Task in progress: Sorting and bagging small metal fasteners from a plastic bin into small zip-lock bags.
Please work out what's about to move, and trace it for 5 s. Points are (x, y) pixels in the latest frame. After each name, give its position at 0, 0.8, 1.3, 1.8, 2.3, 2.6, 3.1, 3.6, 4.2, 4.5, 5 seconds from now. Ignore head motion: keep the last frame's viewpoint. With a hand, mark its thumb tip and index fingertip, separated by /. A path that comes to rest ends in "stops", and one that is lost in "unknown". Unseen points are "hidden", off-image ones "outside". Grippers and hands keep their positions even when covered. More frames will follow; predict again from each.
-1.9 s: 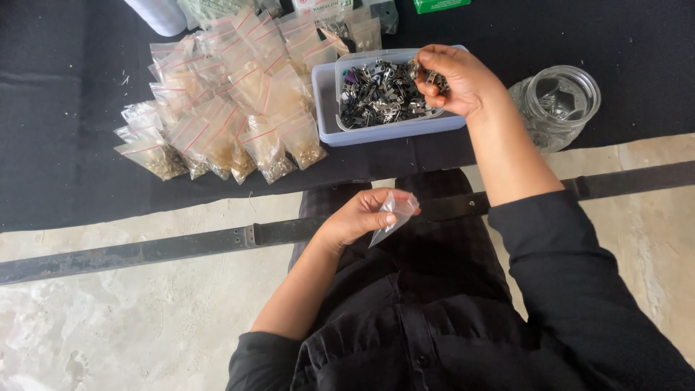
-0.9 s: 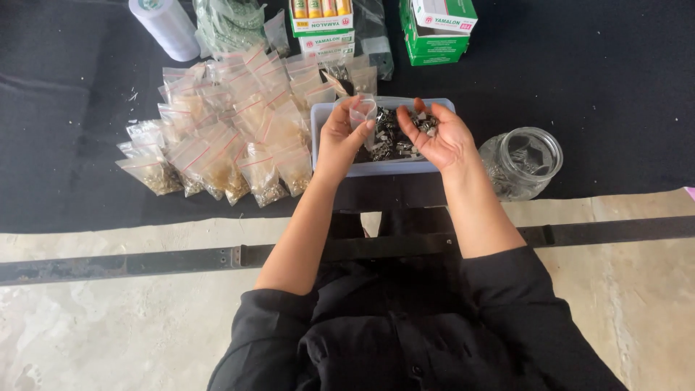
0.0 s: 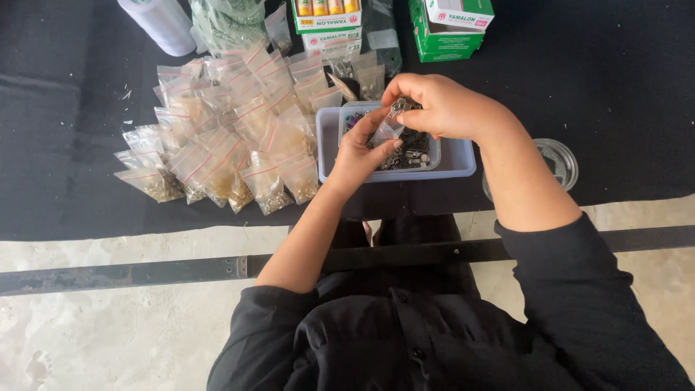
handful of small metal fasteners: (404, 108) (405, 114) (405, 112) (405, 110) (405, 108) (428, 95) (428, 137) (427, 147) (417, 119) (417, 110) (415, 128)
right hand: (400, 117)/(389, 110) (407, 122)/(386, 117) (410, 119)/(398, 128) (405, 123)/(396, 127) (381, 88)/(381, 90) (434, 75)/(425, 70) (427, 131)/(418, 114) (418, 129)/(415, 132) (395, 124)/(391, 124) (402, 114)/(392, 122) (395, 129)/(393, 137)

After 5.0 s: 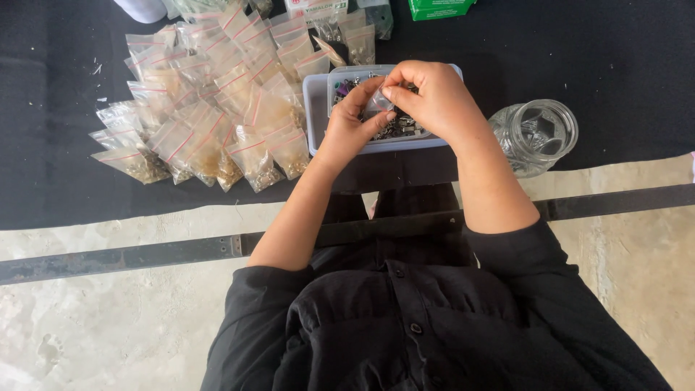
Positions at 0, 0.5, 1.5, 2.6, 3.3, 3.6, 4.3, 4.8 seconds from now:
handful of small metal fasteners: (409, 87) (424, 56) hidden (384, 85) (420, 84) (430, 73) (388, 84) (393, 77)
right hand: (388, 89)/(387, 98) (435, 47)/(424, 31) (388, 79)/(379, 83) (395, 76)/(393, 80) (434, 69)/(422, 58) (434, 66)/(425, 46) (397, 86)/(393, 74) (391, 83)/(382, 75)

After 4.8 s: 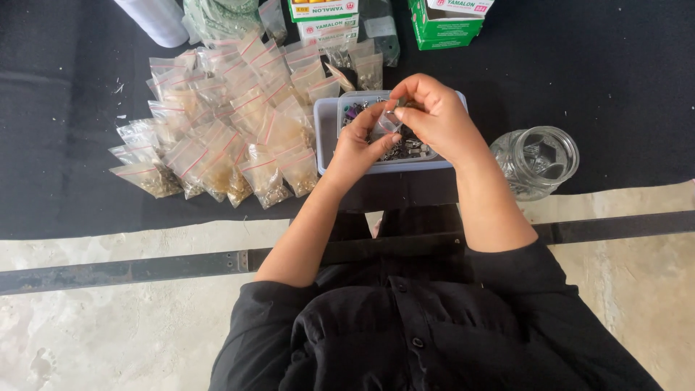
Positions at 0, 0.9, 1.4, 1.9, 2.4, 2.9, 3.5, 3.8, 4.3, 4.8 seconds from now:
small clear zip-lock bag: (386, 124) (388, 122) (387, 123) (391, 125) (356, 115) (356, 119) (353, 117) stops
handful of small metal fasteners: (401, 104) (410, 82) hidden hidden hidden hidden hidden hidden hidden hidden
left hand: (398, 137)/(393, 107) (398, 137)/(392, 105) (401, 137)/(391, 103) (405, 142)/(399, 104) (381, 129)/(371, 102) (378, 128)/(373, 107) (376, 126)/(369, 101) (370, 122)/(354, 91) (372, 126)/(358, 97) (371, 126)/(359, 98)
right hand: (399, 109)/(391, 102) (411, 90)/(406, 73) (419, 118)/(391, 107) (404, 110)/(398, 113) (428, 142)/(430, 138) (418, 125)/(419, 122) (416, 118)/(404, 108) (397, 137)/(391, 138) (393, 115)/(374, 117) (416, 103)/(403, 104)

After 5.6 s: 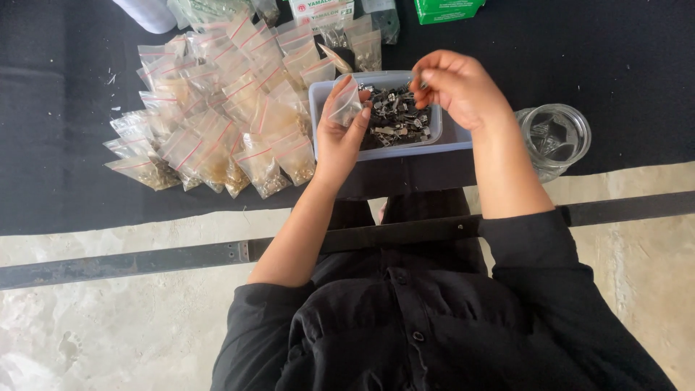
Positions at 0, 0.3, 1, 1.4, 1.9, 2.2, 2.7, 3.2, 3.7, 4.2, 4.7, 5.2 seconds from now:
handful of small metal fasteners: (421, 83) (425, 79) (434, 69) (427, 78) (420, 88) (422, 88) (425, 86) (428, 85) (428, 82) (427, 80) hidden hidden
right hand: (423, 77)/(415, 74) (416, 81)/(413, 80) (435, 62)/(430, 48) (380, 101)/(382, 96) (418, 72)/(417, 77) (409, 66)/(407, 75) (385, 99)/(389, 98) (419, 54)/(412, 71) (392, 101)/(391, 103) (421, 64)/(417, 66) (397, 82)/(388, 83) (404, 99)/(408, 102)

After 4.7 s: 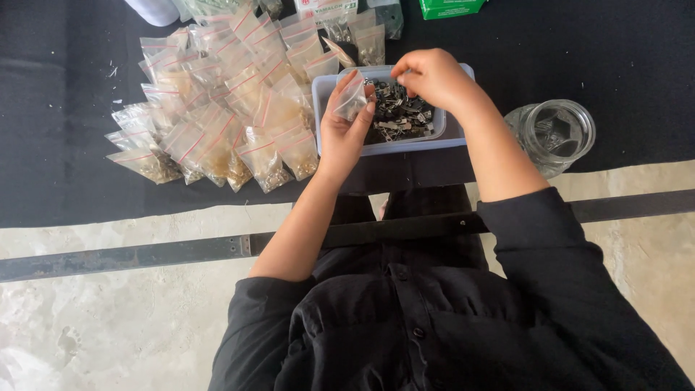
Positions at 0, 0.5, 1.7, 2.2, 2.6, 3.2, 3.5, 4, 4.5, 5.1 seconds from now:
small clear zip-lock bag: (350, 99) (351, 101) (353, 98) (351, 100) (366, 104) (395, 114) (397, 116) (402, 121) (397, 124) (399, 127)
left hand: (370, 106)/(356, 75) (372, 106)/(359, 75) (372, 107)/(358, 75) (374, 109)/(367, 79) (365, 99)/(375, 73) (397, 110)/(403, 94) (394, 109)/(398, 103) (410, 115)/(408, 107) (397, 113)/(397, 111) (423, 153)/(404, 84)
right hand: (401, 76)/(391, 77) (407, 93)/(411, 97) (399, 89)/(399, 94) (410, 72)/(404, 73) (427, 62)/(417, 76) (411, 99)/(414, 96) (414, 102)/(414, 89) (417, 125)/(411, 114) (417, 133)/(414, 130) (417, 121)/(414, 119)

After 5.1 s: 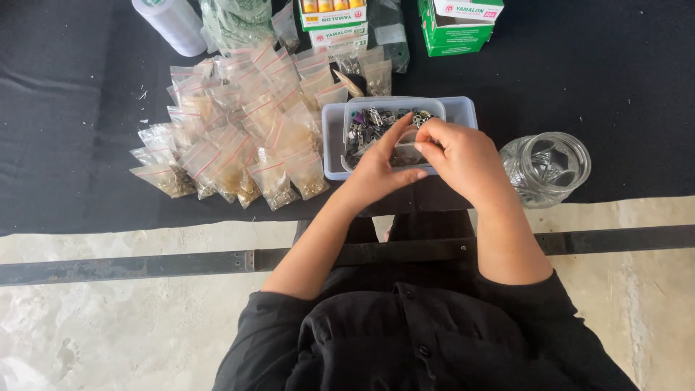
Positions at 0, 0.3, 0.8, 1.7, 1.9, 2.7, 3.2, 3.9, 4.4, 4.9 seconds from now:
small clear zip-lock bag: (406, 152) (404, 168) (402, 142) (405, 134) stops
handful of small metal fasteners: hidden hidden hidden (439, 118) (448, 103) (430, 106) (424, 113) (424, 115) (424, 115) (419, 117)
left hand: (428, 176)/(412, 113) (408, 181)/(425, 143) (406, 157)/(410, 126) (418, 151)/(407, 117) stops
right hand: (423, 147)/(420, 144) (421, 157)/(416, 156) (448, 110)/(447, 104) (440, 109)/(430, 98) (445, 107)/(429, 93) (428, 118)/(408, 118) (426, 121)/(406, 124) (422, 124)/(411, 129) (422, 125)/(408, 128) (423, 122)/(404, 127)

